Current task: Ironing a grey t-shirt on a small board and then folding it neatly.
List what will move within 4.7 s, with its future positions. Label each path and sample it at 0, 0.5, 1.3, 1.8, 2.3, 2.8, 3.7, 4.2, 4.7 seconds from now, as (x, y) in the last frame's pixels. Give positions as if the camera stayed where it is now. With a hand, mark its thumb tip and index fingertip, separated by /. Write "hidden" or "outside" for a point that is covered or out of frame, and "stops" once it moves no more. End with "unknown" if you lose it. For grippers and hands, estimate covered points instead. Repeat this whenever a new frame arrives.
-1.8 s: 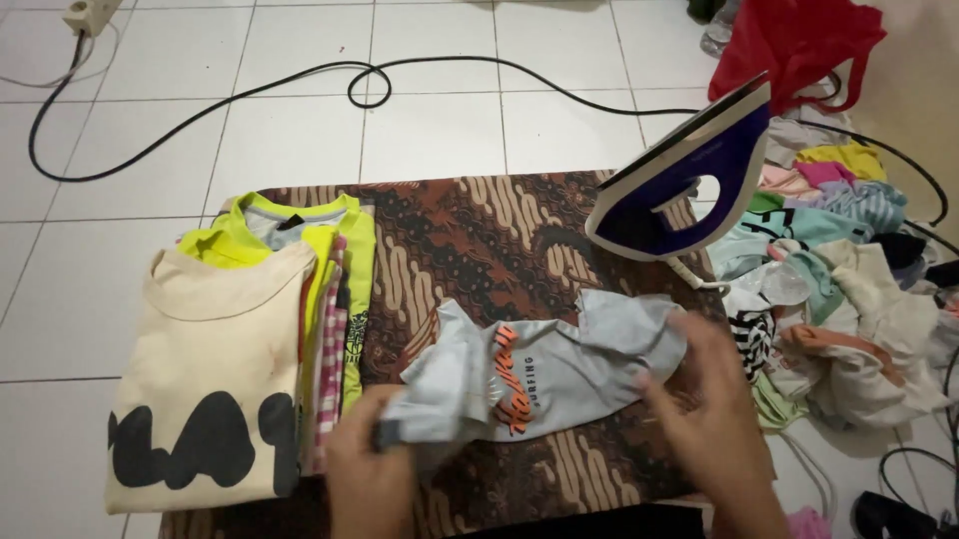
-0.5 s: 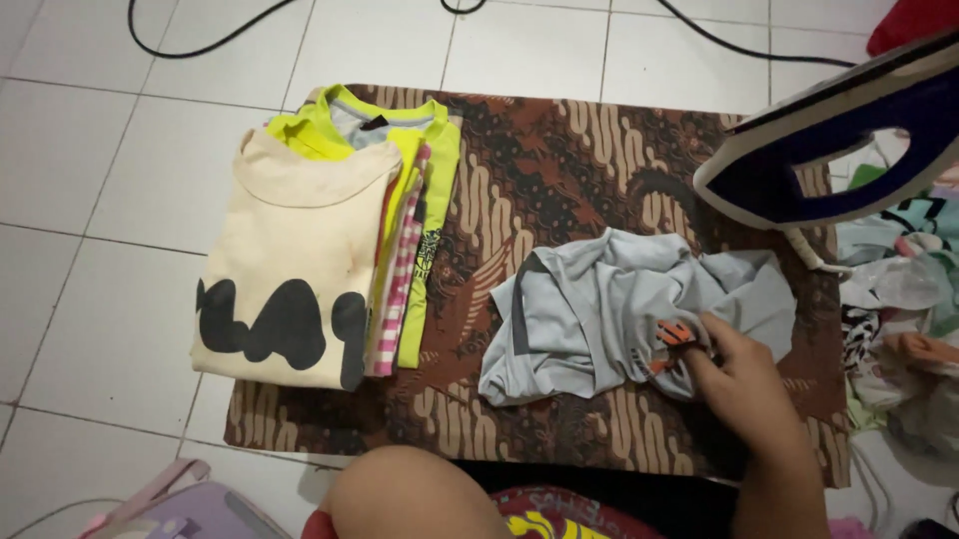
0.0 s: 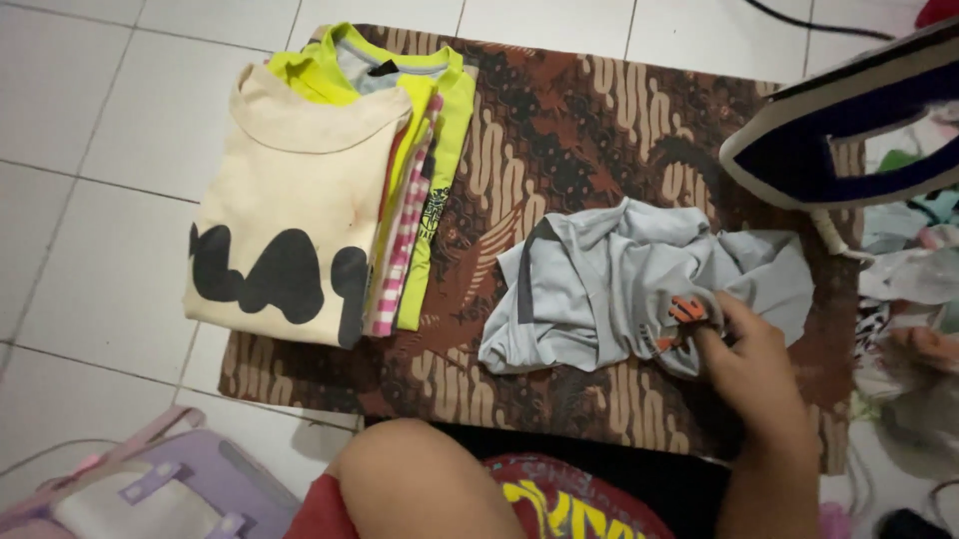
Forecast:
grey t-shirt with orange print: (644, 292) (652, 285) (634, 297) (628, 304) (623, 305) (607, 299) (628, 312) (579, 315) (549, 342)
purple and white iron: (854, 132) (854, 132) (854, 132) (903, 101) (919, 86) (941, 86) stops
right hand: (698, 338)/(696, 308) (728, 335)/(720, 300) (870, 262)/outside (872, 185)/(904, 159) (846, 197)/(934, 137) (802, 340)/(835, 321) (714, 404)/(708, 364) (749, 343)/(739, 295) (738, 409)/(712, 354)

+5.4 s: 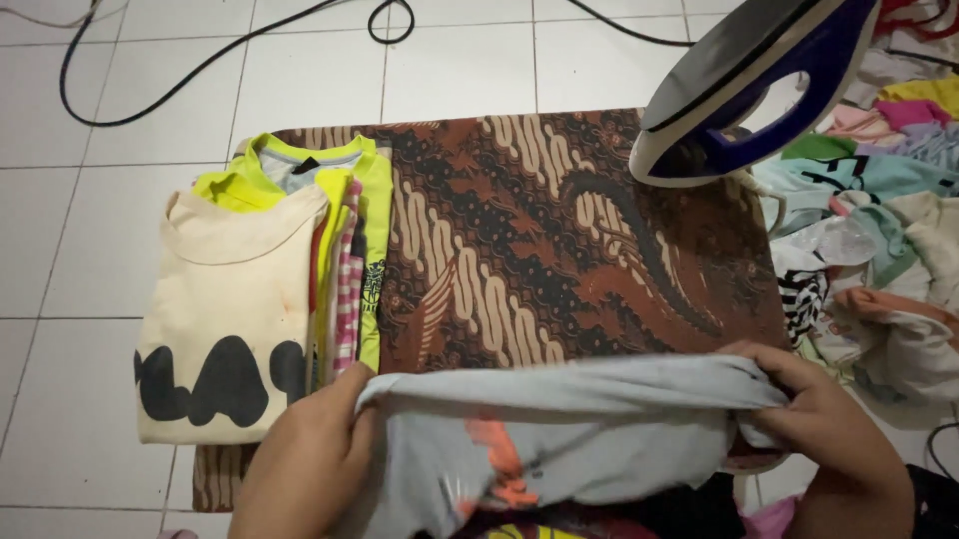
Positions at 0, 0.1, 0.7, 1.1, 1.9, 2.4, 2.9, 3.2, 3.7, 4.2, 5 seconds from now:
grey t-shirt with orange print: (562, 427) (561, 410) (573, 309) (576, 306) (596, 344) (604, 355) (608, 372) (607, 359) (608, 354) (607, 368) (603, 362)
purple and white iron: (752, 90) (752, 90) (752, 90) (752, 90) (752, 90) (752, 90) (752, 90) (752, 90) (752, 90) (752, 90) (641, 156)
left hand: (363, 422)/(372, 389) (348, 432)/(361, 402) (437, 287)/(403, 215) (454, 351)/(455, 310) (452, 327)/(429, 276) (436, 341)/(435, 276) (503, 297)/(498, 247) (498, 271)/(490, 215) (472, 316)/(462, 267) (463, 343)/(459, 290) (474, 339)/(469, 312)
right hand: (762, 419)/(726, 366) (768, 415)/(742, 358) (810, 283)/(848, 240) (692, 363)/(682, 339) (677, 290)/(666, 249) (746, 301)/(728, 277) (629, 292)/(636, 280) (621, 250)/(627, 238) (667, 290)/(676, 279) (713, 293)/(723, 257) (687, 160)/(717, 123)

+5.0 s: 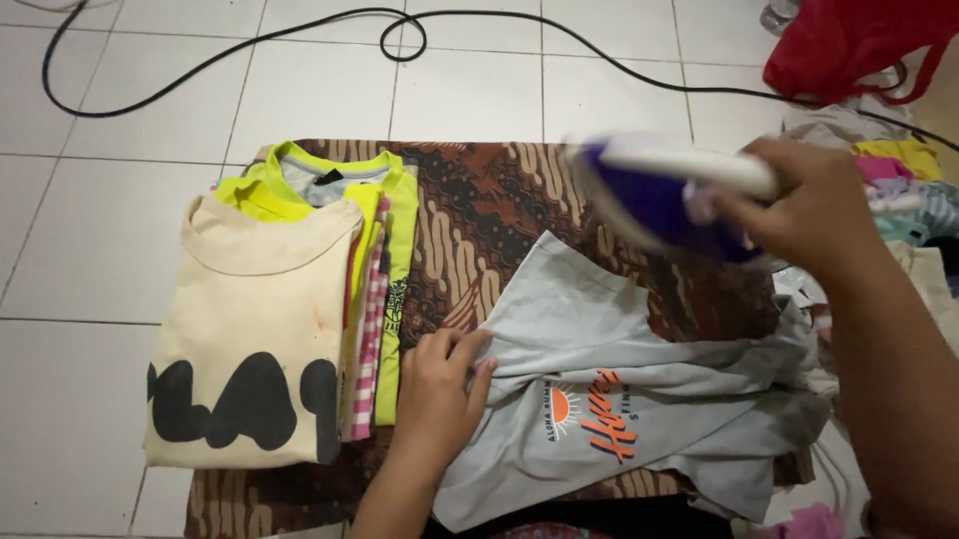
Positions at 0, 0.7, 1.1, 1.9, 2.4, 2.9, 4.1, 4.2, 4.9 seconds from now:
purple and white iron: (674, 198) (620, 285) (618, 287) (622, 285) (628, 294) (631, 298) (625, 248) (645, 224) (760, 122)
left hand: (491, 363)/(488, 335) (474, 372)/(472, 340) (471, 377)/(472, 336) (470, 376)/(456, 308) (471, 376)/(463, 328) (471, 378)/(465, 340) (470, 382)/(494, 336) stops
right hand: (707, 205)/(734, 173) (601, 319)/(633, 274) (594, 312)/(623, 270) (584, 296)/(643, 270) (591, 328)/(632, 282) (597, 336)/(639, 282) (595, 218)/(651, 212) (609, 194)/(669, 181) (827, 140)/(783, 153)

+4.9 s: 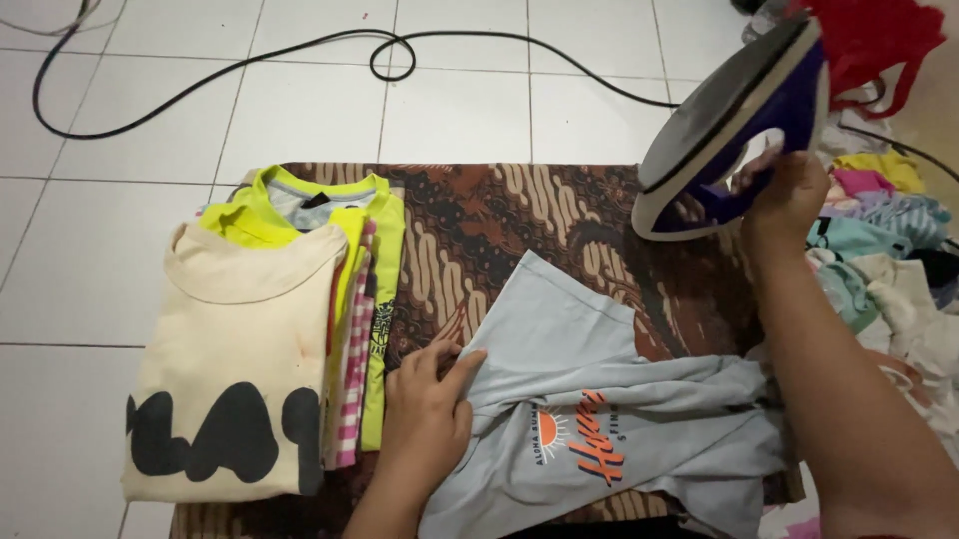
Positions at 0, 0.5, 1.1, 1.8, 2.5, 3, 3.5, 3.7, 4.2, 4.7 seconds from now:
grey t-shirt with orange print: (602, 416) (607, 414) (607, 412) (588, 358) (574, 351) (568, 379) (576, 381) (575, 379) (590, 387) (589, 389)
purple and white iron: (737, 138) (757, 145) stops
left hand: (461, 406)/(479, 355) (460, 402)/(479, 351) (501, 352)/(502, 325) (384, 261)/(355, 217) (473, 407)/(472, 400) (418, 465)/(409, 451) (505, 308)/(499, 262) (492, 294)/(487, 273) (446, 276)/(443, 275) (442, 274)/(439, 274)
right hand: (805, 153)/(764, 165) (782, 190)/(787, 175) (725, 382)/(732, 376) (756, 282)/(770, 237) (717, 416)/(708, 382) (703, 461)/(706, 417) (755, 311)/(761, 308) (737, 313)/(753, 309) (803, 327)/(822, 296) (814, 327)/(824, 305)

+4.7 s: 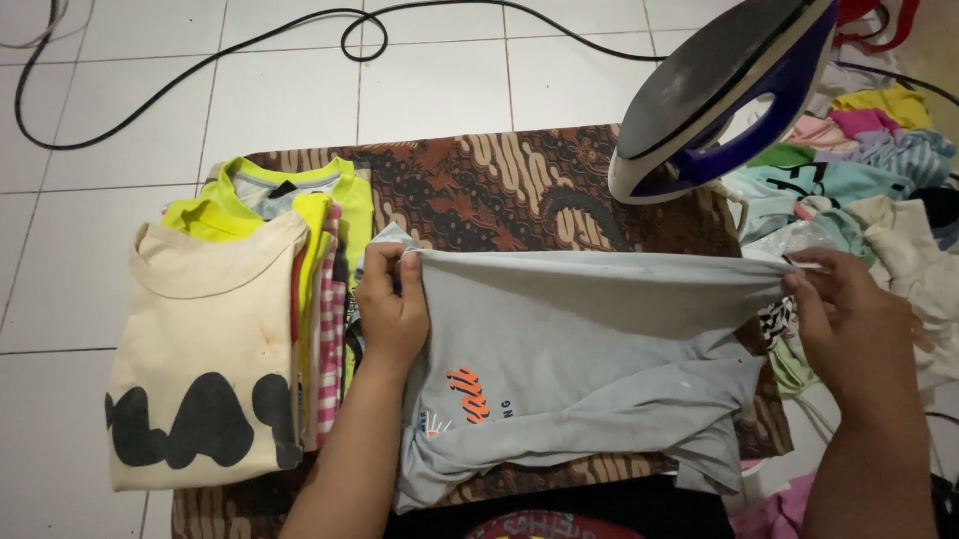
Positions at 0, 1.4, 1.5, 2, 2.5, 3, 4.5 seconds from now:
grey t-shirt with orange print: (566, 362) (564, 341) (567, 341) (563, 337) (555, 335) (570, 361) (568, 324)
left hand: (410, 257)/(408, 258) (407, 218)/(406, 208) (406, 202)/(404, 196) (418, 338)/(386, 311) (409, 393)/(388, 389) (399, 433)/(368, 389) (415, 207)/(395, 157)
right hand: (800, 284)/(811, 261) (727, 278)/(733, 237) (751, 268)/(764, 218) (738, 315)/(766, 269) (741, 322)/(740, 309) (761, 369)/(783, 356) (753, 222)/(784, 186)

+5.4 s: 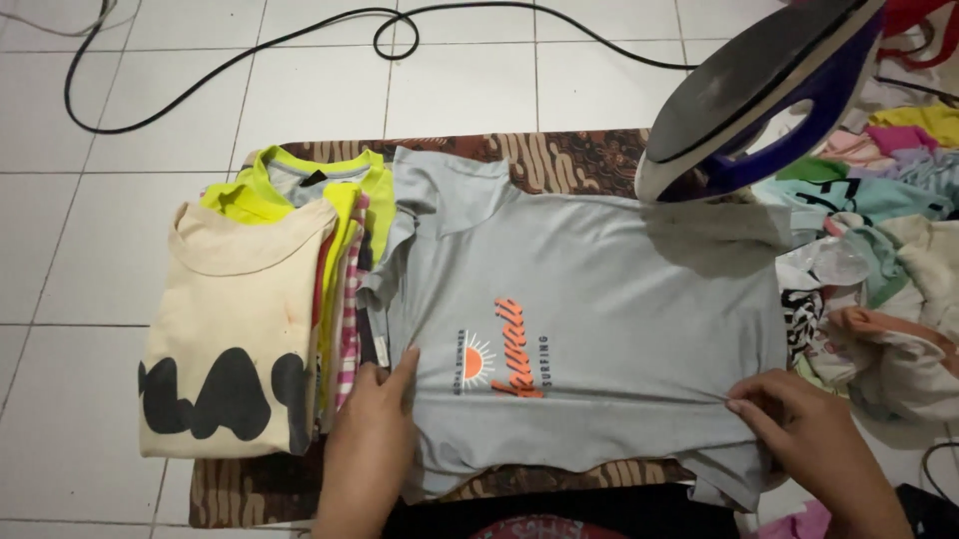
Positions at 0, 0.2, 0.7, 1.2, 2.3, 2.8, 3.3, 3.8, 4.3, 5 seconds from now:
purple and white iron: (761, 102) (761, 102) (761, 102) (761, 102) (750, 88) (668, 312) (634, 260) (597, 251) (580, 276) (536, 274)
left hand: (394, 410)/(414, 356) (383, 426)/(407, 368) (459, 336)/(453, 290) (486, 216)/(480, 198) (464, 347)/(441, 300) (463, 347)/(427, 296) (454, 250)/(436, 207) (436, 207)/(429, 199) (402, 325)/(398, 293) (386, 332)/(362, 257)
right hand: (740, 409)/(738, 405) (741, 420)/(740, 419) (814, 278)/(813, 269) (807, 225)/(813, 218) (799, 116)/(827, 72) (690, 309)/(691, 262) (607, 266)/(653, 241) (565, 222)/(611, 219) (550, 272)/(586, 252) (500, 265)/(541, 246)

